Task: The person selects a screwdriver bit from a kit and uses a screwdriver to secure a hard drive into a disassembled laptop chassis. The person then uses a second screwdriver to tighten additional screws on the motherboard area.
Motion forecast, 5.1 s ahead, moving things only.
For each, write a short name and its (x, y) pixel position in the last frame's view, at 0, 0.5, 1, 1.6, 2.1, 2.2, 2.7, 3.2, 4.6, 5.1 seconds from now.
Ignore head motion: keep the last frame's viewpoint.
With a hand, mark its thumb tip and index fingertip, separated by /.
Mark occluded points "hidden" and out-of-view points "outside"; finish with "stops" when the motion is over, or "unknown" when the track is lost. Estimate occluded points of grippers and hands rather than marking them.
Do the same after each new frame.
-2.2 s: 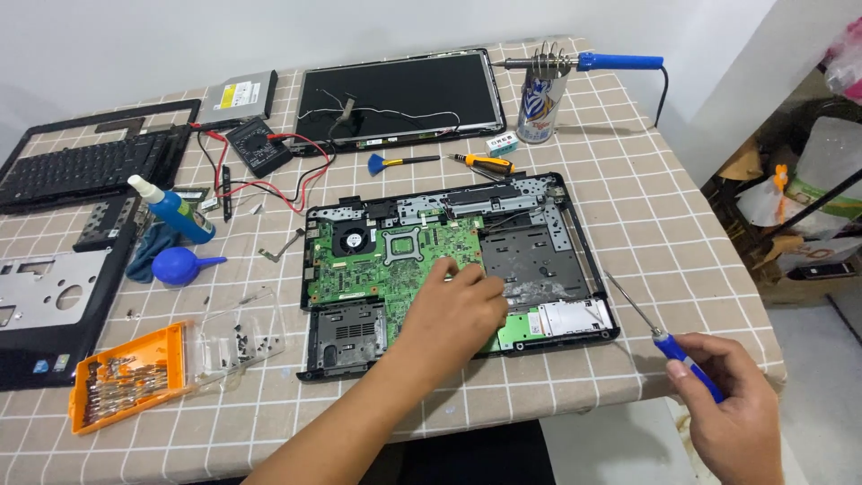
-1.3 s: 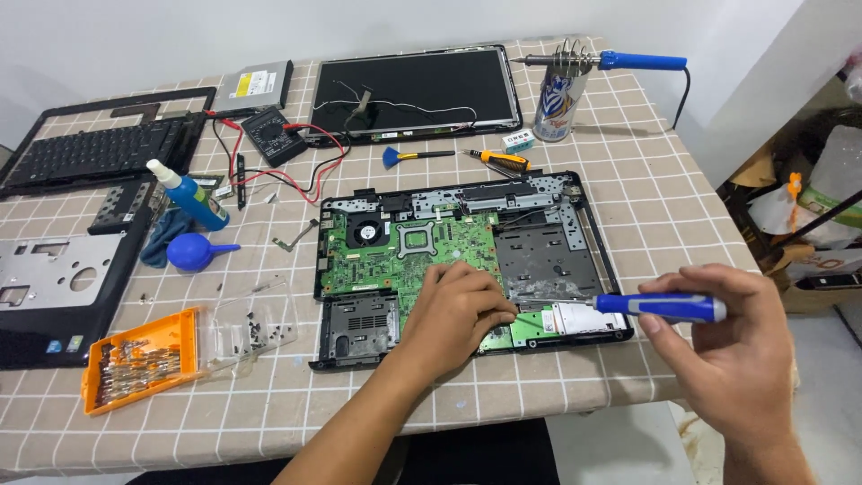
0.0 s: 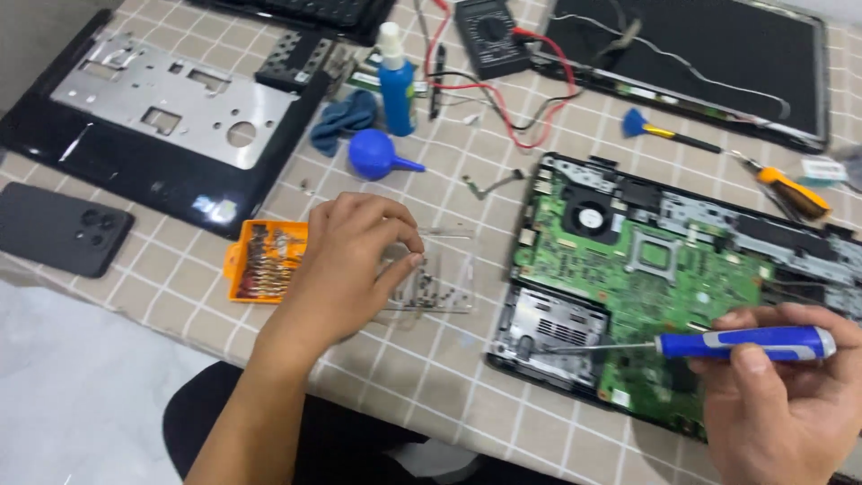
blue and grey screwdriver: (684, 346) (660, 335) (667, 336) (673, 338) (848, 397) outside outside outside outside outside
left hand: (418, 262)/(419, 259) (433, 256)/(434, 252) (440, 281)/(444, 280) (459, 258)/(451, 261) (662, 337)/(668, 307) (721, 366)/(728, 338) (791, 422)/(831, 405) (795, 432)/(839, 408) (781, 432)/(837, 391) (782, 440)/(806, 438)
right hand: (747, 342)/(789, 314) (713, 329)/(748, 297) (721, 331)/(754, 300) (733, 331)/(772, 306) outside outside outside outside outside outside

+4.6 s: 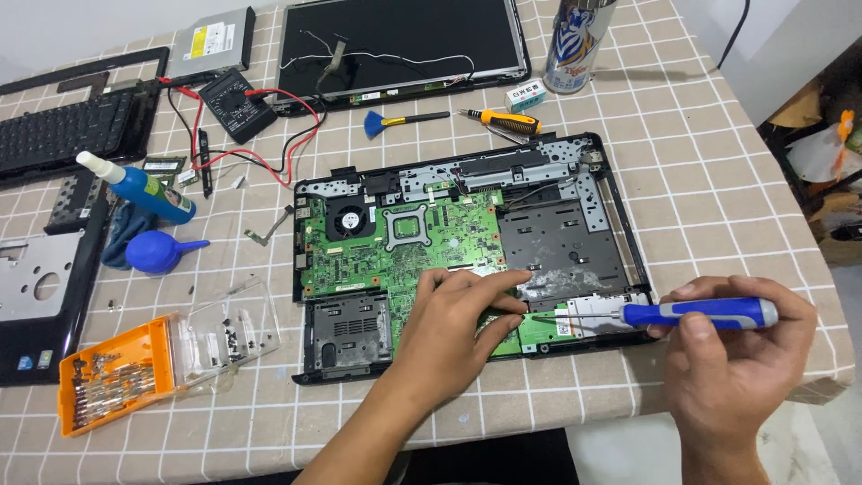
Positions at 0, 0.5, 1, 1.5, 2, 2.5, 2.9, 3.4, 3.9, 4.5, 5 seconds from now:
blue and grey screwdriver: (648, 315) (668, 283) (640, 267) (627, 274) (616, 278) (581, 281) (546, 289) (600, 282) (631, 286) (641, 292) (637, 290)
left hand: (519, 326)/(528, 276) (510, 335)/(517, 325) (511, 333)/(518, 321) (505, 340)/(518, 320) (506, 340)/(517, 323) (508, 338)/(516, 326) (508, 339)/(513, 331) (505, 340)/(499, 329) (502, 310)/(501, 314) (523, 313)/(517, 310) (521, 316)/(520, 312)
right hand: (694, 309)/(741, 286) (721, 267)/(806, 233) (686, 240)/(747, 217) (666, 255)/(732, 227) (646, 264)/(707, 232) (606, 288)/(649, 237) (534, 313)/(568, 256) (613, 271)/(694, 229) (662, 261)/(741, 231) (675, 267)/(748, 239) (670, 265)/(743, 238)

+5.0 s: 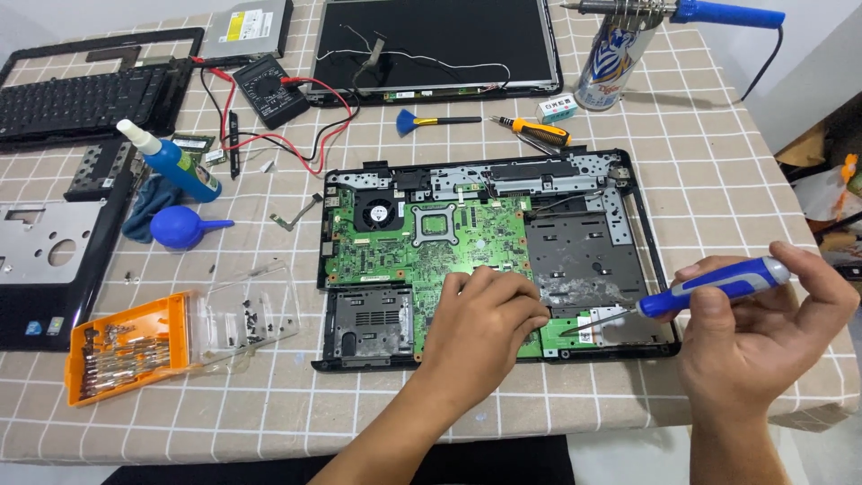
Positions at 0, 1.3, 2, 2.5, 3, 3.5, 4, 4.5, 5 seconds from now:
blue and grey screwdriver: (668, 300) (668, 299) (635, 290) (600, 282) (588, 275) (588, 277) (586, 266) (586, 280) (600, 310)
left hand: (545, 320)/(544, 315) (545, 332)/(543, 319) (545, 331)/(543, 321) (545, 328)/(543, 321) (544, 325)/(542, 319) (544, 325)/(543, 319) (542, 327)/(542, 319) (554, 345)/(545, 321) (553, 343)/(546, 324)
right hand: (704, 277)/(779, 256) (709, 285)/(787, 264) (654, 289)/(732, 250) (616, 285)/(651, 225) (600, 275)/(630, 213) (604, 272)/(626, 212) (606, 245)/(620, 200) (605, 270)/(620, 225) (626, 320)/(654, 279)

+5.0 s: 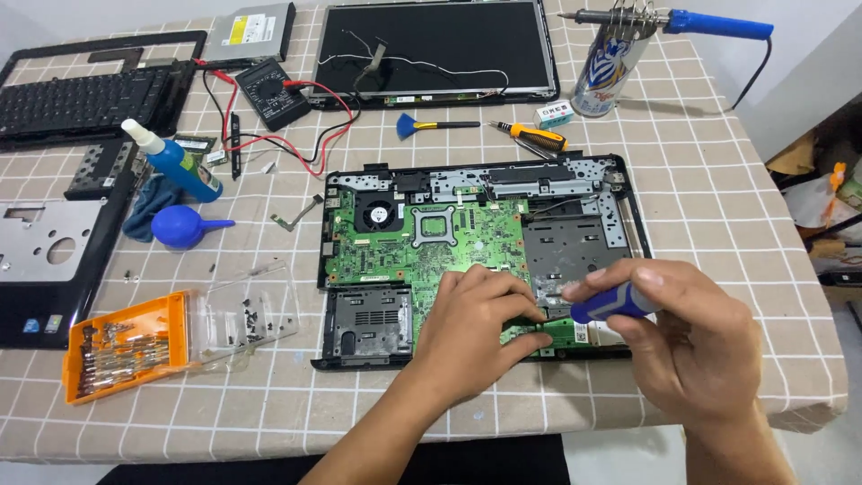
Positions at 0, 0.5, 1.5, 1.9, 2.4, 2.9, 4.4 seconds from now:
blue and grey screwdriver: (594, 309) (589, 299) (587, 302) (586, 316) (590, 325) (580, 322) (589, 319)
left hand: (548, 343)/(541, 325) (550, 349)/(543, 321) (557, 404)/(546, 347) (558, 409)/(548, 348) stops
right hand: (619, 319)/(645, 278) (597, 302)/(648, 261) (638, 265)/(661, 260) (642, 279)/(638, 271) (603, 286)/(645, 285) (627, 273)/(638, 273) (599, 278)/(647, 279)

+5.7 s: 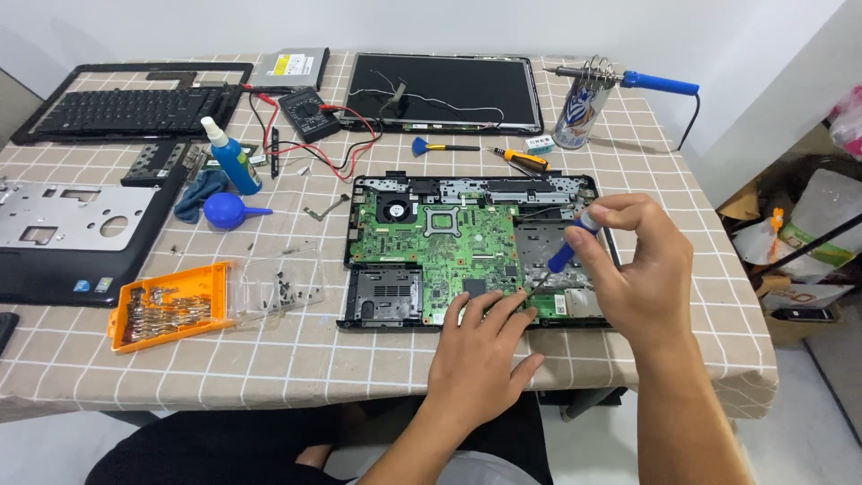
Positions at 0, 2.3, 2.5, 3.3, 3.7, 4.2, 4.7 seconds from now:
blue and grey screwdriver: (562, 257) hidden (454, 238) (489, 245) (527, 265) (583, 264) (655, 275)
left hand: (541, 358)/(532, 312) (288, 276)/(291, 282) (296, 282)/(297, 280) (355, 247)/(355, 243) (409, 253)/(401, 231) (480, 248)/(470, 230) (565, 251)/(561, 229)

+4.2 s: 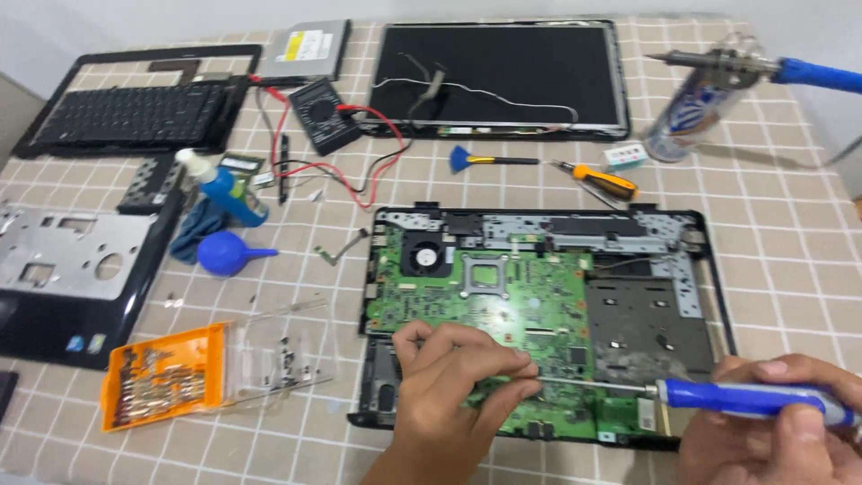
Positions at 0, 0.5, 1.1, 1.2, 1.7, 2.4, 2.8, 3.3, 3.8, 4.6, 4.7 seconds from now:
blue and grey screwdriver: (690, 395) (805, 419) (825, 428) (828, 430) (857, 414) (841, 325) (828, 330) stops
orange and black screwdriver: (598, 178) (598, 178) (598, 178) (598, 178) (598, 178) (598, 178) (606, 189) (565, 153) (603, 325) (612, 330) (618, 329)
left hand: (535, 378)/(522, 357) (665, 389)/(666, 367) (708, 403)/(710, 374) (707, 409)/(711, 372) (620, 356)/(631, 328) (601, 261)/(640, 263) (588, 199)/(619, 175) (570, 171)/(577, 144) (600, 341)/(612, 306) (610, 344)/(623, 307) (616, 344)/(628, 300)
right hand: (804, 401)/(803, 381) outside outside outside outside (853, 368)/outside (848, 371)/outside (853, 373)/outside stops

